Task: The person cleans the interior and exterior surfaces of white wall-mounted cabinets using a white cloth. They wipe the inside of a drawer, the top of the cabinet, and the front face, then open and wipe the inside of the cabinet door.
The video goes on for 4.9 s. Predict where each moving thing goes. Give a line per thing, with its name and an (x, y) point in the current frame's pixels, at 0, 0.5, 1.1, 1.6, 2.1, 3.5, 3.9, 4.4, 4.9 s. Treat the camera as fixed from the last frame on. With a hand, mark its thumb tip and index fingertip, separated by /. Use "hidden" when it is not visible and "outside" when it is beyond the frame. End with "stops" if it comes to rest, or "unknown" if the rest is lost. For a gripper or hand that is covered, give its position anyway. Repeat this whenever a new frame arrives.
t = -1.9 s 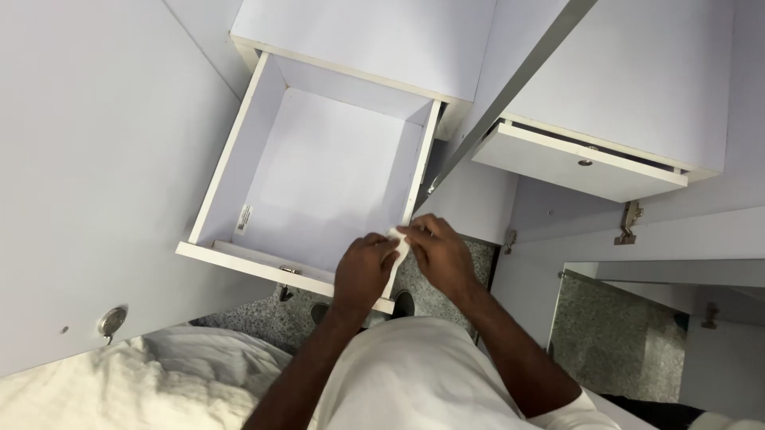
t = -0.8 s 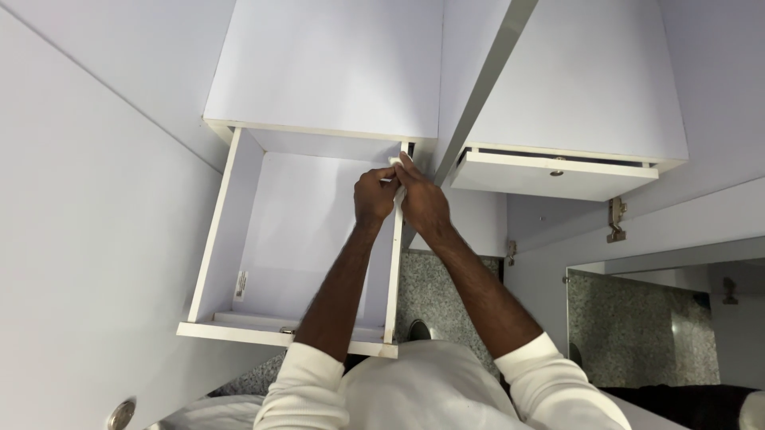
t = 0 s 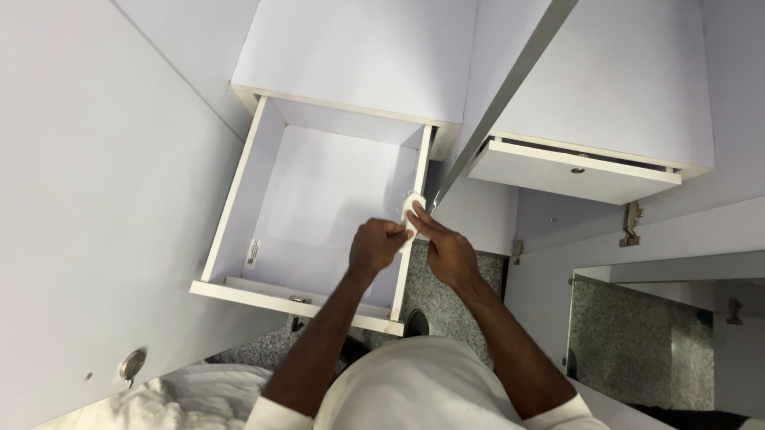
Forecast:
folded white cloth: (412, 213) (417, 207) (424, 143) (416, 145) (417, 193) (457, 172) (459, 172) (460, 163) (396, 161)
left hand: (412, 233)/(402, 238) (418, 231)/(409, 235) (422, 166)/(410, 154) (416, 163)/(411, 167) (412, 215)/(409, 213) (421, 180)/(428, 166) (439, 196)/(452, 180) (450, 186)/(458, 167) (391, 186)/(389, 163)
right hand: (436, 243)/(408, 213) (437, 231)/(415, 204) (433, 168)/(424, 136) (423, 168)/(418, 123) (438, 223)/(413, 175) (469, 203)/(470, 193) (467, 206)/(463, 192) (460, 194)/(475, 174) (418, 195)/(407, 164)

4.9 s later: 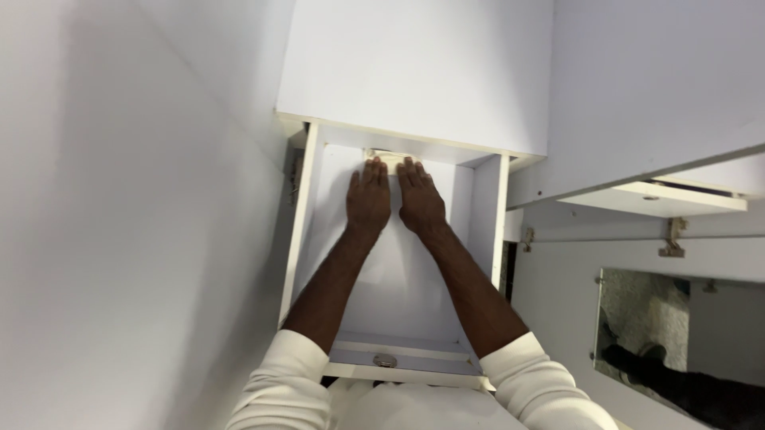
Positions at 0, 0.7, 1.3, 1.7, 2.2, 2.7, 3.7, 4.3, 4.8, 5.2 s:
folded white cloth: (388, 161) (322, 176) (407, 184) (441, 190) (439, 235) (357, 217) (311, 237) (388, 259) (416, 271) (376, 287)
left hand: (384, 189)/(380, 164) (333, 213)/(318, 189) (403, 226)/(402, 193) (427, 223)/(442, 202) (420, 263)/(436, 251) (341, 249)/(334, 224) (317, 275)/(308, 247) (365, 287)/(381, 274) (396, 295)/(412, 286) (365, 304)/(362, 306)
right hand: (413, 199)/(401, 165) (355, 203)/(322, 187) (432, 213)/(418, 204) (451, 216)/(454, 220) (455, 270)/(443, 263) (395, 253)/(370, 225) (351, 257)/(319, 244) (415, 273)/(402, 273) (432, 287)/(438, 296) (396, 310)/(396, 304)

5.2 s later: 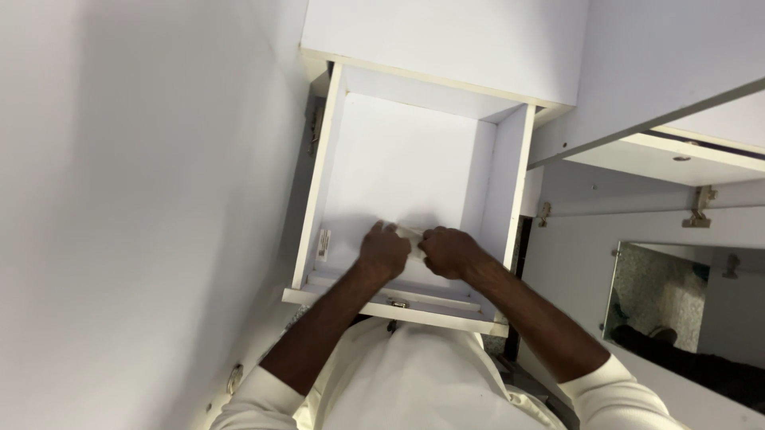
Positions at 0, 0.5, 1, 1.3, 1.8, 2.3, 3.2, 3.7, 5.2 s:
folded white cloth: (410, 238) (296, 225) hidden hidden hidden hidden (312, 266) (371, 276) (308, 286)
left hand: (397, 254)/(394, 257) (296, 242)/(297, 227) (291, 253)/(286, 251) (292, 252)/(286, 256) (282, 258)/(288, 255) (271, 267)/(271, 266) (304, 259)/(299, 253) (356, 280)/(356, 267) (300, 292)/(300, 285)
right hand: (430, 261)/(429, 256) (317, 249)/(308, 234) (321, 247)/(312, 246) (332, 261)/(313, 265) (313, 260)/(297, 258) (306, 266)/(294, 264) (324, 273)/(323, 268) (393, 291)/(393, 282) (323, 286)/(312, 277)

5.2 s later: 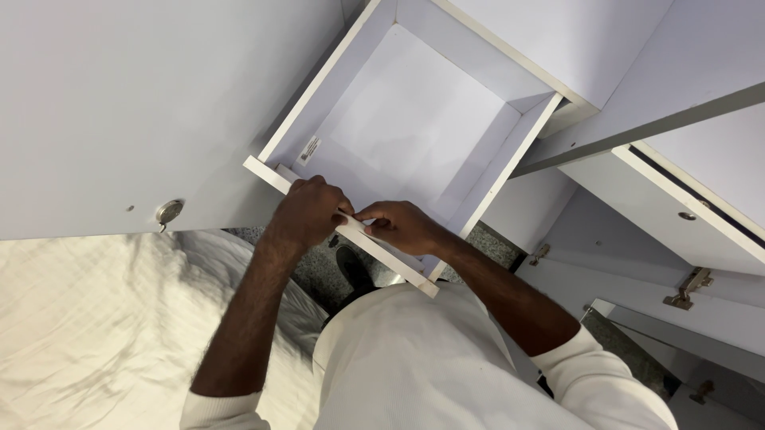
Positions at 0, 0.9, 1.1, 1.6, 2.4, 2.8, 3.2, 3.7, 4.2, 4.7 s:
folded white cloth: (354, 223) (415, 247) (425, 261) (436, 268) (490, 204) (492, 216) (486, 223) (489, 212) (440, 215) (431, 213)
white drawer with lock: (404, 134) (404, 134) (404, 134) (404, 134) (404, 134) (404, 134) (404, 134) (404, 134) (404, 134) (432, 115)
left hand: (346, 224)/(348, 219) (396, 247)/(396, 248) (416, 266)/(410, 264) (435, 277)/(428, 270) (485, 213)/(476, 203) (494, 226)/(485, 220) (489, 235)/(479, 232) (473, 224)/(481, 217) (437, 223)/(434, 211) (427, 217)/(424, 211)
right hand: (367, 230)/(358, 219) (420, 233)/(413, 235) (442, 246)/(429, 249) (451, 258)/(437, 260) (505, 199)/(489, 194) (504, 212)/(495, 204) (499, 228)/(490, 218) (498, 220)/(492, 209) (451, 231)/(450, 224) (446, 230)/(446, 225)

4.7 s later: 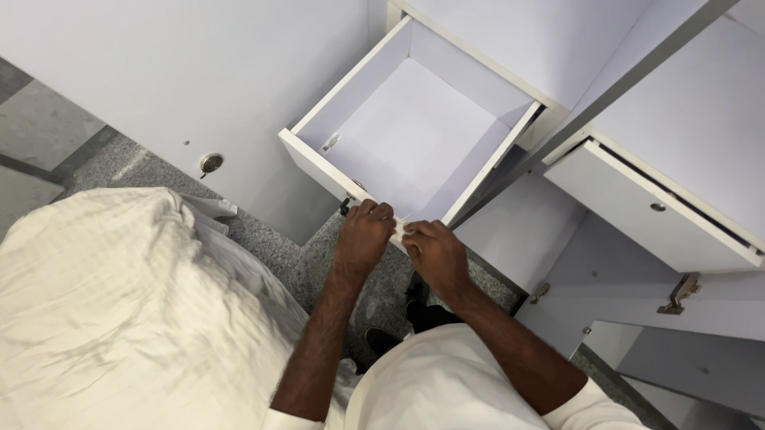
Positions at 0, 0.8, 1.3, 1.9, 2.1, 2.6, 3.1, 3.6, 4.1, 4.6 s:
folded white cloth: (398, 231) (464, 199) (519, 150) (549, 105) (545, 100) (560, 61) outside stops
white drawer with lock: (406, 137) (454, 120) (490, 89) (508, 52) (510, 44) (526, 6) stops
small black-headed keys: (344, 207) (344, 207) (344, 207) (344, 207) (344, 207) (344, 207) (344, 207) (511, 28) (510, 39) (513, 32)
left hand: (392, 232)/(390, 226) (450, 204)/(453, 193) (503, 156)/(505, 150) (514, 121)/(538, 102) (508, 121)/(540, 95) (547, 64)/(555, 52) (495, 61)/(491, 54) (489, 68)/(485, 67) (490, 67)/(490, 67) (490, 64)/(491, 61)
right hand: (407, 245)/(406, 240) (469, 217)/(467, 210) (525, 169)/(523, 160) (555, 118)/(555, 112) (557, 113)/(555, 106) (571, 67)/(573, 58) (522, 84)/(529, 79) (486, 96)/(497, 87) (474, 103)/(492, 71) (474, 98)/(493, 65)

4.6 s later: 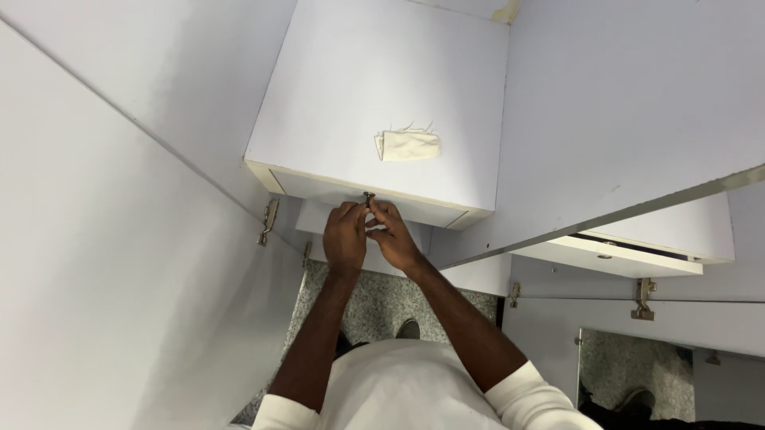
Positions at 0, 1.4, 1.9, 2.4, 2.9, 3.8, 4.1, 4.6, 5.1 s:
small black-headed keys: (368, 202) (363, 197) (365, 200) (364, 199) (368, 214) (361, 238) (358, 223) (328, 185) (293, 141)
left hand: (365, 212)/(364, 207) (368, 204)/(363, 203) (356, 221)/(365, 199) (360, 210)/(362, 202) (364, 214)/(365, 212) (375, 241)/(370, 225) (363, 232)/(368, 234) (335, 196)/(344, 210) (309, 159)/(302, 167)
right hand: (369, 230)/(367, 197) (376, 205)/(373, 204) (366, 218)/(366, 206) (365, 208)/(366, 208) (371, 215)/(368, 217) (370, 233)/(372, 229) (372, 219)/(370, 214) (344, 195)/(346, 177) (318, 159)/(309, 147)

